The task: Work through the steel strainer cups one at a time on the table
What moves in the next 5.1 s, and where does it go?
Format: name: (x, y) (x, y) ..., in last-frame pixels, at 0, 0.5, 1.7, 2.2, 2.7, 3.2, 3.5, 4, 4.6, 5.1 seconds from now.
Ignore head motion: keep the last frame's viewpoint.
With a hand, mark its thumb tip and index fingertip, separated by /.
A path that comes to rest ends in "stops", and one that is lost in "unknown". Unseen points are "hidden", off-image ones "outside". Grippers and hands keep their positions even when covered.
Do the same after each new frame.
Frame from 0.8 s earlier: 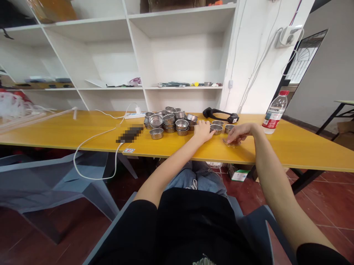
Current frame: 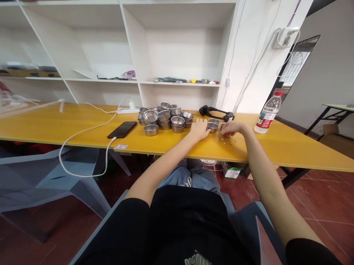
thin wire handle: (222, 135) (218, 119) (213, 119) (212, 120) (212, 120) hidden hidden hidden hidden hidden
left hand: (210, 129)/(204, 124) (208, 130)/(201, 122) (213, 132)/(209, 115) (213, 132)/(210, 116) (213, 132)/(210, 116) (214, 131)/(207, 119) (214, 131)/(207, 120) (213, 131)/(206, 120) (214, 129)/(209, 114) (213, 129)/(210, 114)
right hand: (221, 134)/(225, 134) (221, 122)/(221, 122) (212, 115)/(215, 119) (211, 116)/(214, 119) (212, 116)/(215, 120) (210, 121)/(215, 124) (210, 122)/(214, 126) (208, 122)/(212, 127) (207, 119)/(207, 119) (207, 118)/(207, 124)

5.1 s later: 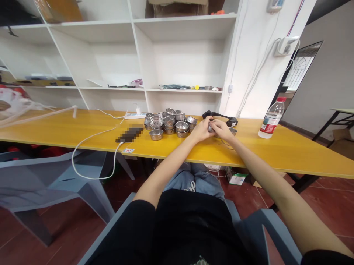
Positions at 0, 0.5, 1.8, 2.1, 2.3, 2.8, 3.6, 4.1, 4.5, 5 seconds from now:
steel strainer cup: (211, 127) (209, 126) (158, 123) (158, 125) (158, 128) (157, 129) (155, 132) stops
steel strainer cup: hidden hidden (205, 129) (205, 129) (205, 129) (205, 132) (206, 133) (205, 138) stops
thin wire handle: hidden hidden hidden hidden hidden hidden hidden hidden (213, 142) (213, 135)
left hand: (216, 134)/(212, 119) (214, 131)/(208, 124) (163, 131)/(156, 127) (164, 130)/(153, 124) (165, 131)/(152, 123) (177, 127)/(170, 124) (210, 143)/(206, 133) (206, 144)/(202, 140) stops
right hand: (210, 123)/(210, 129) (214, 117)/(214, 126) (216, 126)/(217, 129) (212, 129)/(211, 129) (208, 132)/(207, 129) (207, 130)/(210, 133) (218, 144)/(215, 144) (219, 142)/(214, 143) (218, 143)/(213, 143) (213, 134)/(213, 135)

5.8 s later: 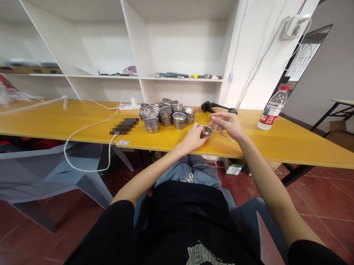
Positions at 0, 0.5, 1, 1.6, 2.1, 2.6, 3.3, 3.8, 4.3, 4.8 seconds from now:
left hand: (208, 138)/(203, 134) (206, 136)/(204, 125) (206, 138)/(204, 127) (206, 139)/(204, 128) (206, 139)/(204, 129) (207, 138)/(204, 126) (209, 139)/(205, 127) (209, 139)/(205, 128) stops
right hand: (212, 118)/(210, 117) (212, 119)/(210, 117) (209, 123)/(208, 122) (208, 124)/(206, 123) (209, 124)/(206, 123) (208, 125)/(205, 124) (209, 128)/(210, 133) stops

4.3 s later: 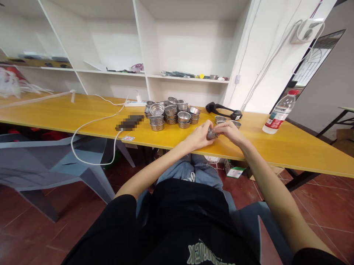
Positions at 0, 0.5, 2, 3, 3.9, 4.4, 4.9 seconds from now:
steel strainer cup: (211, 134) (211, 134) (213, 132) (202, 120) (158, 111) (157, 114) (157, 114)
thin wire handle: hidden hidden hidden hidden (231, 136) (228, 137) (229, 128)
left hand: (213, 140)/(211, 129) (212, 141)/(211, 130) (216, 140)/(212, 127) (204, 124)/(200, 115) (172, 109)/(163, 103) (224, 133)/(224, 123) (225, 130)/(220, 127)
right hand: (214, 132)/(215, 135) (213, 132)/(216, 135) (213, 128)/(215, 125) (227, 122)/(220, 121) unknown

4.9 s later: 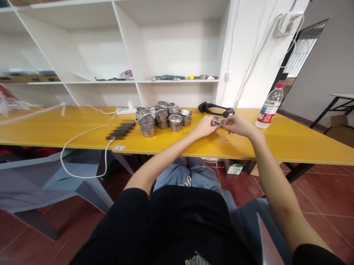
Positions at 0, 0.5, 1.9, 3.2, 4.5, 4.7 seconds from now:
steel strainer cup: (216, 122) (197, 133) (198, 136) (195, 135) stops
thin wire handle: (221, 127) (203, 125) (200, 127) hidden hidden hidden
left hand: (217, 128)/(212, 126) (200, 140)/(196, 129) (200, 142)/(199, 128) (200, 141)/(193, 132) stops
right hand: (224, 128)/(224, 127) (203, 123)/(203, 124) (200, 126)/(202, 128) (196, 131)/(197, 135) stops

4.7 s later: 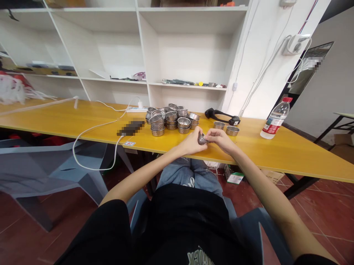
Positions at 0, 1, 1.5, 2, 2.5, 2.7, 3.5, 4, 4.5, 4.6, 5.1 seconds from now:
steel strainer cup: (202, 138) (202, 138) (202, 138) (203, 138) (202, 139) (202, 138) (170, 130) stops
steel strainer cup: (219, 126) (219, 126) (219, 126) (219, 126) (219, 126) (219, 126) (219, 126) (221, 126) (219, 129) (218, 129) (211, 139)
left hand: (206, 146)/(201, 136) (206, 146)/(201, 135) (206, 145)/(201, 135) (208, 146)/(201, 134) (207, 147)/(203, 133) (207, 144)/(202, 134) (185, 131)/(181, 125) (216, 131)/(216, 125) (221, 131)/(215, 126) (222, 131)/(213, 127) (214, 144)/(206, 141)
right hand: (204, 138)/(207, 139) (203, 137)/(207, 139) (202, 139)/(205, 133) (203, 134)/(201, 135) (202, 135)/(202, 140) (202, 134)/(204, 140) (231, 145)/(229, 145) (231, 144)/(233, 141) unknown

